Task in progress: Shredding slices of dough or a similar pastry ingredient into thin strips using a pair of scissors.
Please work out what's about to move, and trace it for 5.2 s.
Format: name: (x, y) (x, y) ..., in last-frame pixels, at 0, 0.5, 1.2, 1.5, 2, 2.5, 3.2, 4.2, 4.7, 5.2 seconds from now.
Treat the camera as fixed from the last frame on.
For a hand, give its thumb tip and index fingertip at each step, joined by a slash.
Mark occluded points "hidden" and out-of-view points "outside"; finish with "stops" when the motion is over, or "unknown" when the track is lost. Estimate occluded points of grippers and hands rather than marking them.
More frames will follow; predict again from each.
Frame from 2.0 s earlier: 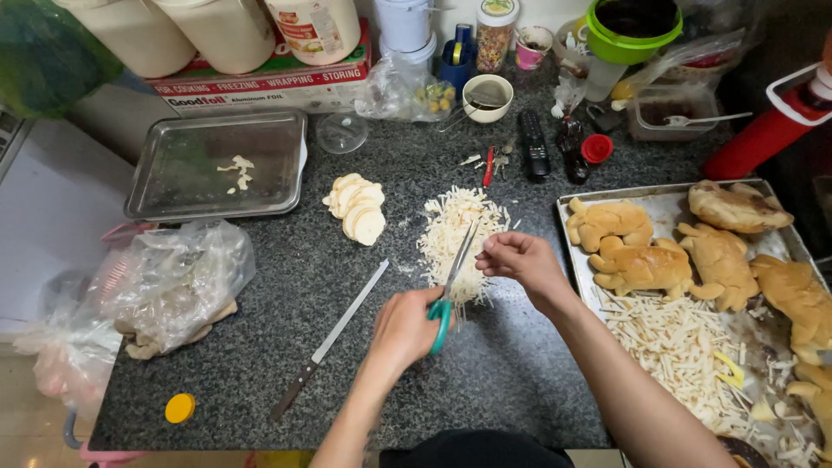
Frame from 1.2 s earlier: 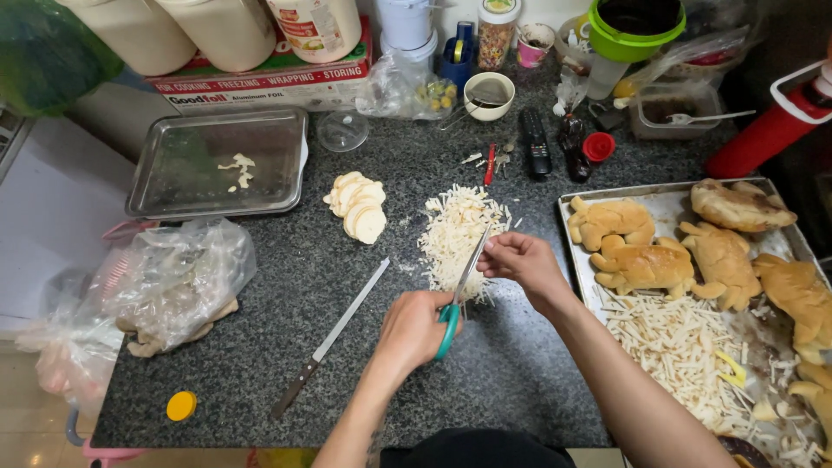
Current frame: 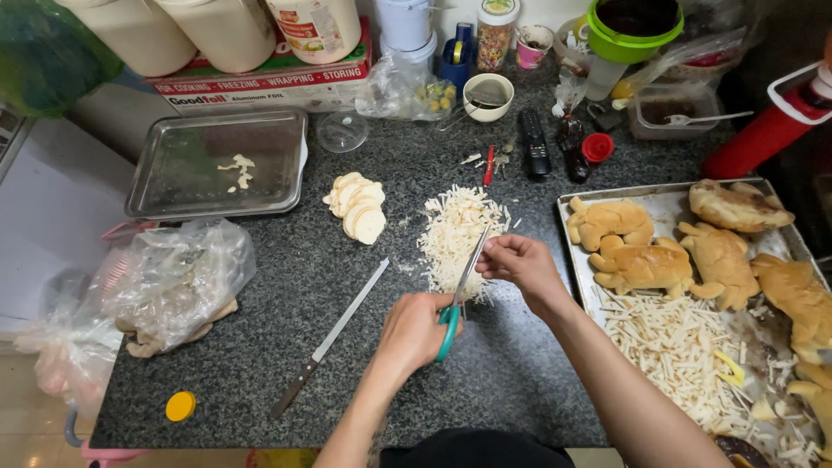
teal-handled scissors: (458, 295) (456, 292) (458, 295) (452, 289) (457, 293) (456, 290) (459, 294) (414, 293) (332, 304) (344, 301)
round pale dough slice: (369, 226) (369, 226) (369, 226) (369, 226) (369, 226) (369, 226) (369, 226) (369, 226) (369, 226) (414, 265)
left hand: (464, 322)/(461, 326) (462, 321)/(458, 308) (465, 321)/(459, 325) (460, 316)/(457, 305) (463, 322)/(457, 314) (468, 320)/(463, 314) (464, 321)/(463, 318) (402, 320)/(402, 292) (346, 327)/(347, 308) (356, 323)/(358, 309)
right hand: (486, 245)/(485, 249) (488, 239)/(489, 242) (485, 242)/(485, 245) (488, 240)/(486, 244) (486, 242)/(485, 245) (487, 241)/(486, 243) (485, 244)/(485, 245) (461, 267)/(472, 244) (423, 272)/(436, 238) (405, 274)/(426, 232)

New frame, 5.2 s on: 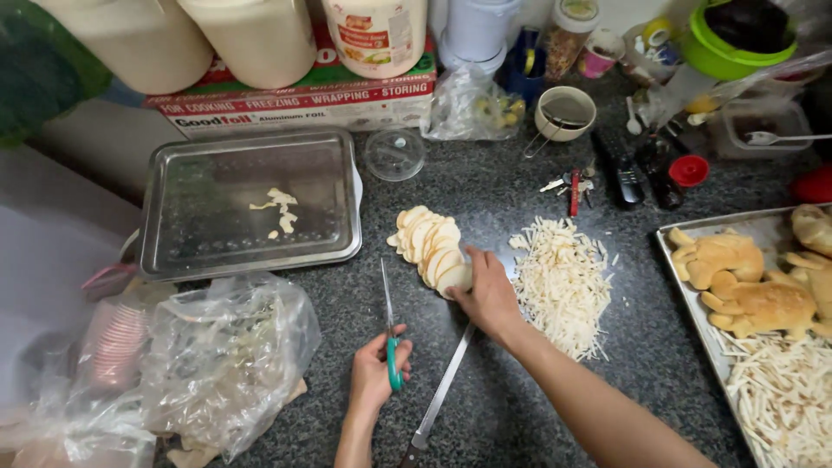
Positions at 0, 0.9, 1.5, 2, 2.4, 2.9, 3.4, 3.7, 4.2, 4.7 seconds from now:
teal-handled scissors: (390, 326) (476, 327) (496, 322) (493, 313) (496, 315) (499, 312) (499, 313) (500, 314) (495, 308) (500, 313)
round pale dough slice: (455, 281) (523, 285) (537, 289) (542, 286) (539, 285) (541, 284) stops
left hand: (407, 347)/(404, 332) (471, 357)/(473, 331) (491, 350)/(491, 343) (490, 341)/(486, 336) (491, 341)/(487, 339) (492, 340)/(500, 324) (494, 341)/(490, 339) (493, 342)/(495, 335) (489, 337)/(490, 335) (493, 342)/(492, 340)
right hand: (452, 291)/(468, 247) (517, 284)/(517, 267) (526, 285)/(522, 285) (534, 280)/(530, 276) stops

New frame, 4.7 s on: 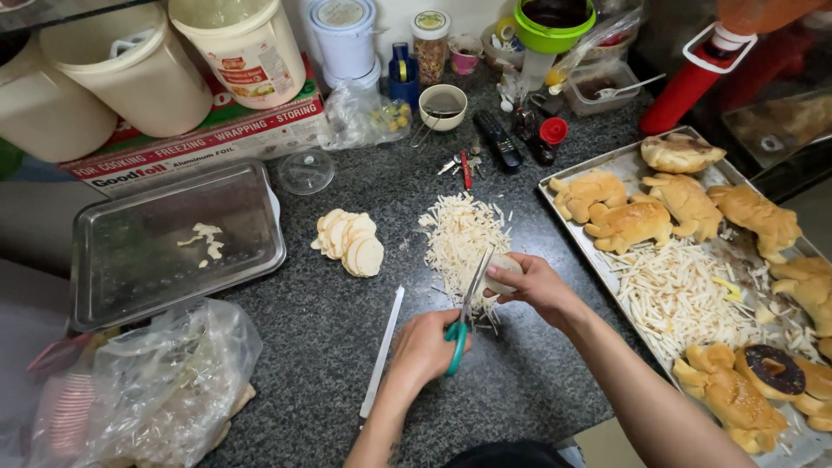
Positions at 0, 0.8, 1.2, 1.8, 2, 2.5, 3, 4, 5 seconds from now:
left hand: (462, 343)/(461, 341) (465, 345)/(465, 328) (465, 347)/(469, 330) (464, 344)/(467, 325) (464, 343)/(465, 340) (473, 337)/(470, 336) (470, 341)/(466, 337) (467, 340)/(462, 321) (464, 335)/(463, 321)

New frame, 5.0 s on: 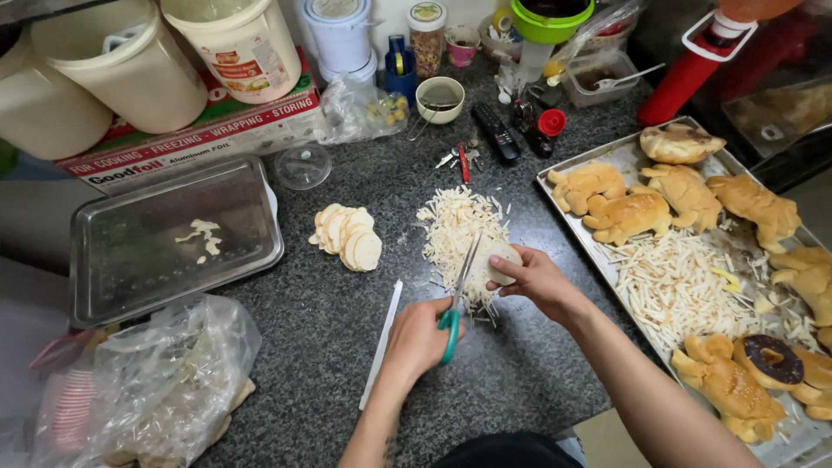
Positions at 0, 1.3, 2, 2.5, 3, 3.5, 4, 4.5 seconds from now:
left hand: (462, 328)/(462, 315) (464, 331)/(458, 318) (470, 334)/(470, 326) (466, 334)/(460, 320) (468, 334)/(467, 332) (466, 326)/(458, 328) (469, 335)/(466, 324) (471, 333)/(472, 320)

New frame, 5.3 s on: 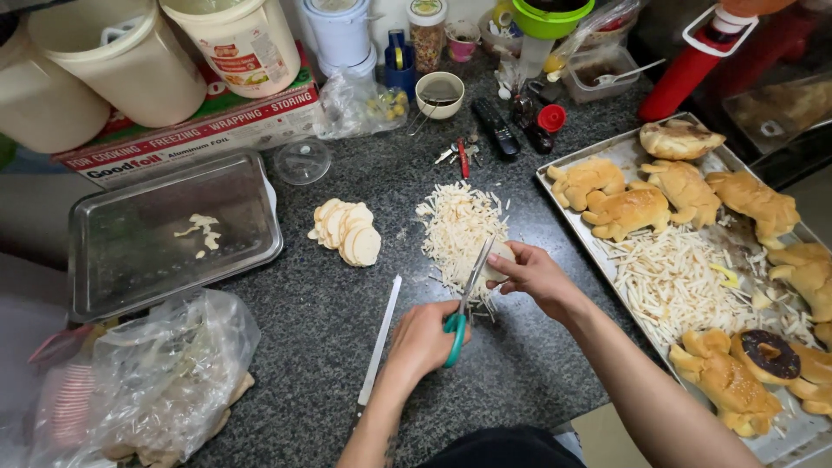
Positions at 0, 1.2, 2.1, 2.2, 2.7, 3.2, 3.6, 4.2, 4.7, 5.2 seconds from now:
left hand: (469, 333)/(463, 332) (469, 332)/(466, 324) (469, 331)/(465, 335) (472, 329)/(468, 330) (470, 332)/(465, 313) (468, 331)/(467, 329) (469, 324)/(470, 317) (472, 334)/(468, 325) (471, 330)/(470, 326) (471, 335)/(466, 314)

